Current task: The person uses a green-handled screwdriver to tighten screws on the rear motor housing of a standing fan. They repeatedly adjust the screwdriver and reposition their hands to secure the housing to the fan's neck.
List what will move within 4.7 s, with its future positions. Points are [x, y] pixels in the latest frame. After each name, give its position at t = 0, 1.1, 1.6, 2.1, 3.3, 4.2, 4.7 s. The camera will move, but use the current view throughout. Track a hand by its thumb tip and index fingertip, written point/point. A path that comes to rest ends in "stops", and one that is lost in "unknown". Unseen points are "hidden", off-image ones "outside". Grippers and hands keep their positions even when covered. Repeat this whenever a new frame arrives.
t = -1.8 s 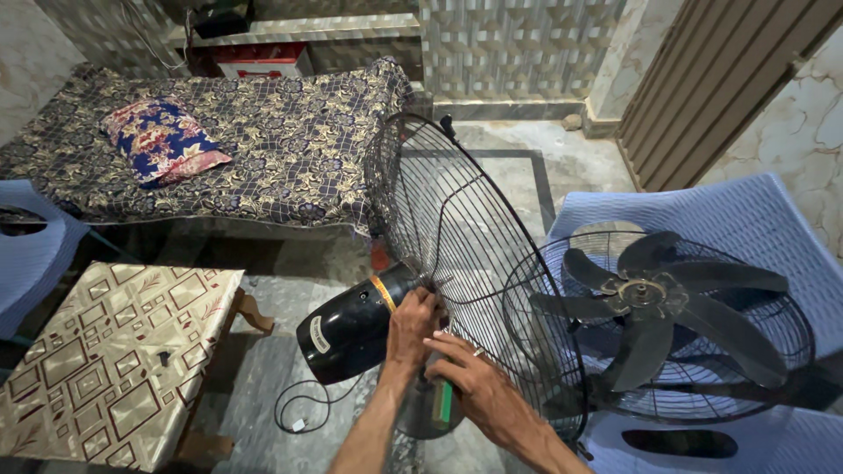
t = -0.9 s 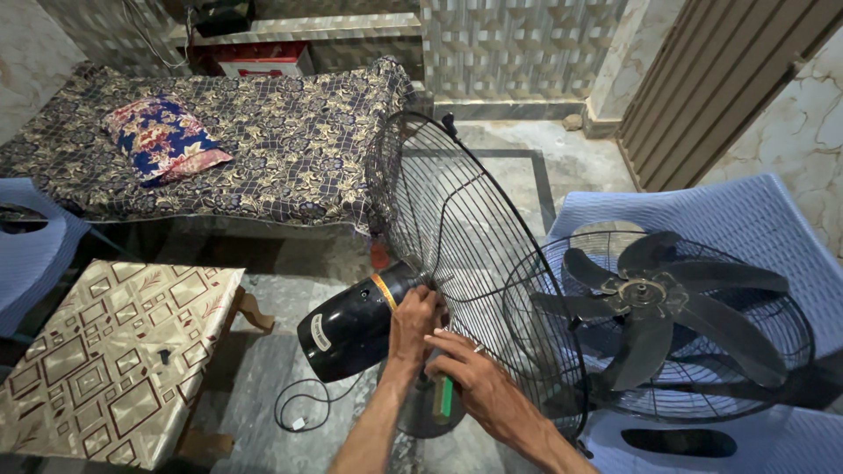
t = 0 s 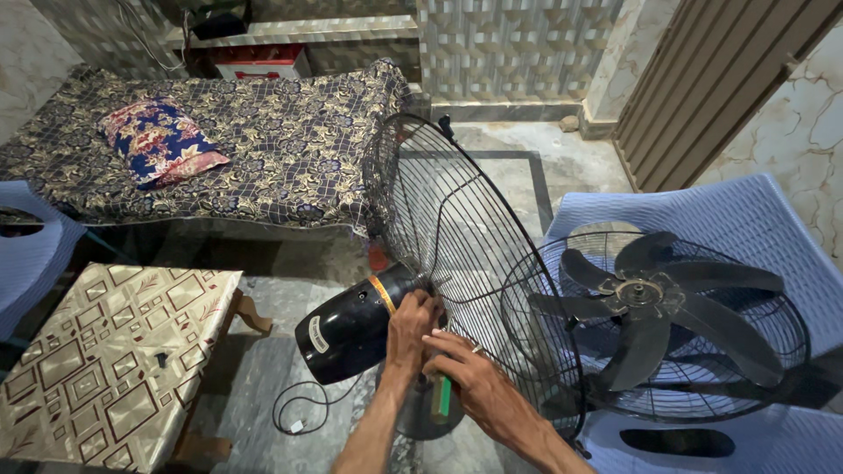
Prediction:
green-handled screwdriver: [441, 394] [440, 395] [439, 392] [441, 389] [388, 295] [360, 277] [335, 286]
left hand: [438, 310]/[437, 303] [434, 309]/[432, 303] [433, 309]/[433, 299] [435, 306]/[433, 300] [366, 259]/[369, 251] [342, 242]/[340, 235] [314, 252]/[314, 245]
right hand: [449, 380]/[430, 370] [450, 381]/[429, 372] [449, 378]/[428, 368] [451, 379]/[429, 364] [383, 303]/[369, 267] [377, 279]/[346, 247] [352, 289]/[318, 259]

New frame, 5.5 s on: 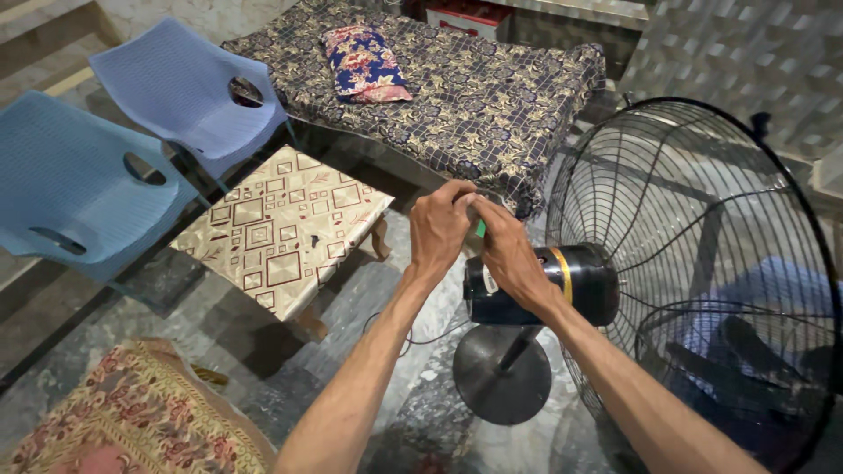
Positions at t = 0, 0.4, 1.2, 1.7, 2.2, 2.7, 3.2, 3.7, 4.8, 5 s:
green-handled screwdriver: [477, 232] [433, 224] [386, 197] [371, 189] [342, 187] [326, 203] [327, 212] [329, 216] [334, 234] [338, 238]
left hand: [471, 194]/[472, 187] [422, 189]/[423, 184] [374, 167]/[373, 163] [358, 160]/[358, 155] [330, 163]/[331, 161] [315, 182]/[317, 181] [313, 192]/[315, 189] [316, 194]/[318, 191] [328, 241]/[330, 238] [330, 244]/[331, 242]
right hand: [474, 238]/[473, 199] [448, 228]/[426, 195] [400, 202]/[374, 170] [387, 193]/[360, 164] [353, 187]/[333, 165] [337, 205]/[317, 185] [334, 218]/[318, 193] [338, 220]/[321, 197] [343, 239]/[324, 218] [347, 242]/[328, 221]

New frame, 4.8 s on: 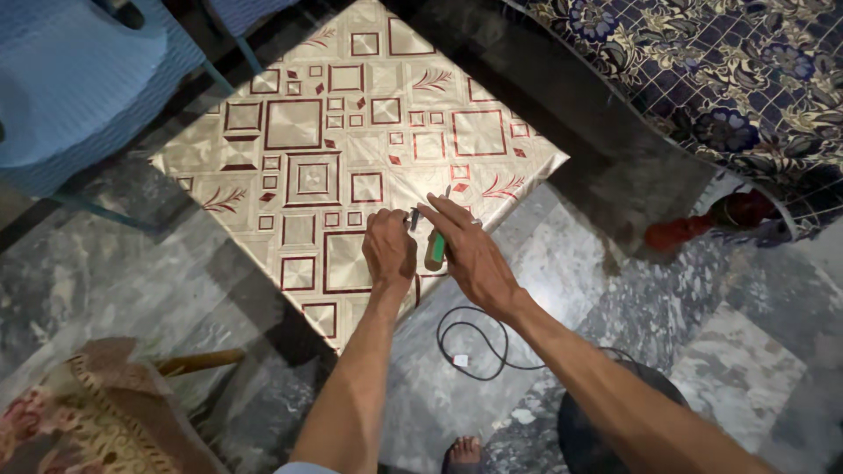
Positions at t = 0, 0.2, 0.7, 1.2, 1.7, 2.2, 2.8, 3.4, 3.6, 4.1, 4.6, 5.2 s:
green-handled screwdriver: [437, 245] [438, 248] [439, 248] [442, 244] [428, 245] [425, 247] [456, 289] outside hidden hidden hidden hidden
left hand: [400, 226]/[405, 220] [401, 228]/[403, 223] [402, 221]/[404, 218] [393, 223]/[398, 221] [394, 223]/[396, 217] [392, 226]/[393, 210] [383, 253]/[387, 234] outside unknown
right hand: [450, 252]/[425, 206] [453, 255]/[425, 208] [454, 253]/[427, 210] [447, 241]/[428, 207] [437, 247]/[414, 211] [433, 255]/[412, 215] [471, 295]/[445, 250] outside unknown

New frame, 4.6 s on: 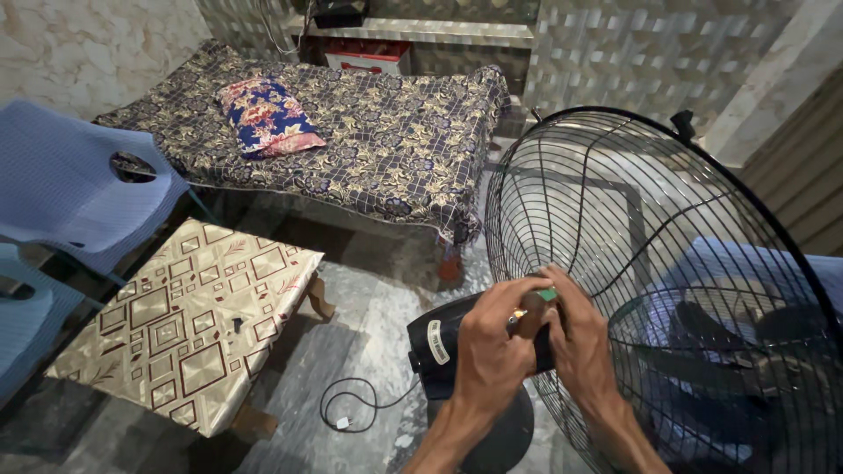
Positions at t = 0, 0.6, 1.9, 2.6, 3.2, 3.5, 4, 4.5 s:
green-handled screwdriver: [537, 307] [540, 282] [517, 220] [522, 221] [527, 216] [519, 214] [519, 219] [520, 225]
left hand: [541, 311]/[544, 278] [545, 286]/[548, 260] [522, 223]/[517, 213] [514, 219]/[528, 198] [525, 220]/[533, 194] [522, 220]/[529, 196] [521, 226]/[523, 204] [518, 222]/[522, 209]
right hand: [551, 305]/[548, 267] [551, 286]/[544, 267] [529, 300]/[526, 285] [521, 296]/[518, 284] [531, 291]/[525, 279] [535, 284]/[533, 274] [532, 280]/[531, 269] [535, 277]/[533, 268]

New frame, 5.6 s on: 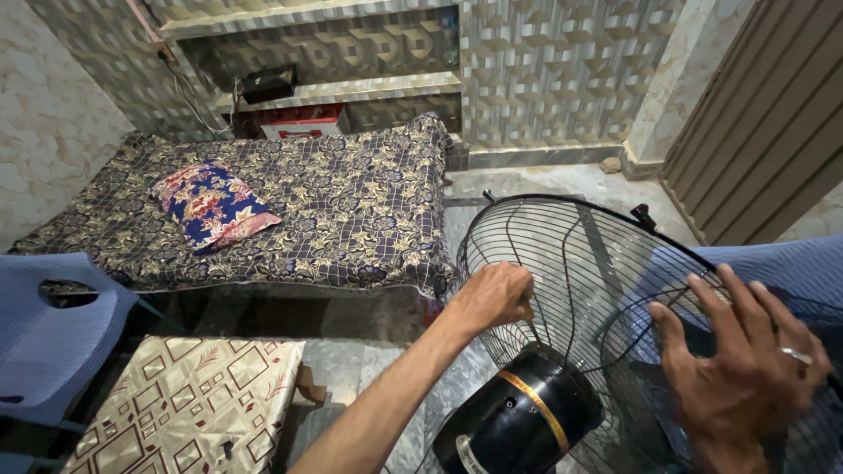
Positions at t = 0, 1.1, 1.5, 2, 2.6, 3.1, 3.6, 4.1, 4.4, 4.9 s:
green-handled screwdriver: [528, 315] [518, 334] [511, 350] [507, 348] [500, 343] stops
left hand: [525, 308]/[517, 298] [507, 323]/[502, 315] [500, 347]/[491, 341] [500, 347]/[491, 343] [494, 339]/[487, 337] [495, 349]/[484, 344] [499, 346]/[487, 341] [485, 341]/[480, 338] [495, 350]/[481, 341] [481, 343]/[480, 342]
right hand: [661, 314]/[700, 303] [637, 280]/[665, 240] [637, 269]/[662, 234] [641, 280]/[667, 241] [525, 380]/[518, 369] [511, 377]/[503, 360] [510, 372]/[504, 356] [510, 372]/[505, 358] [506, 377]/[504, 354] [513, 358]/[511, 354]

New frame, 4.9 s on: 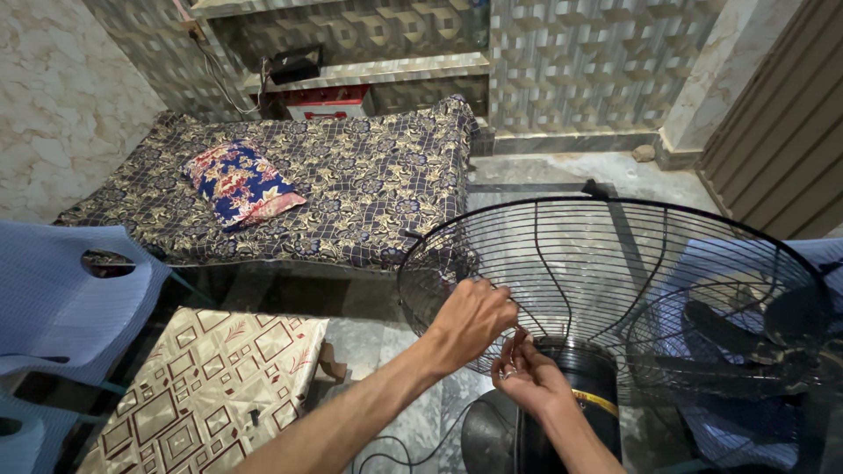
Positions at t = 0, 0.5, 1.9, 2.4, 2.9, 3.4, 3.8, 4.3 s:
left hand: [499, 320]/[497, 319] [496, 321]/[496, 309] [496, 312]/[492, 305] [491, 315]/[494, 303] [492, 315]/[489, 315] [490, 310]/[487, 308] [488, 309]/[494, 302] [488, 306]/[489, 300]

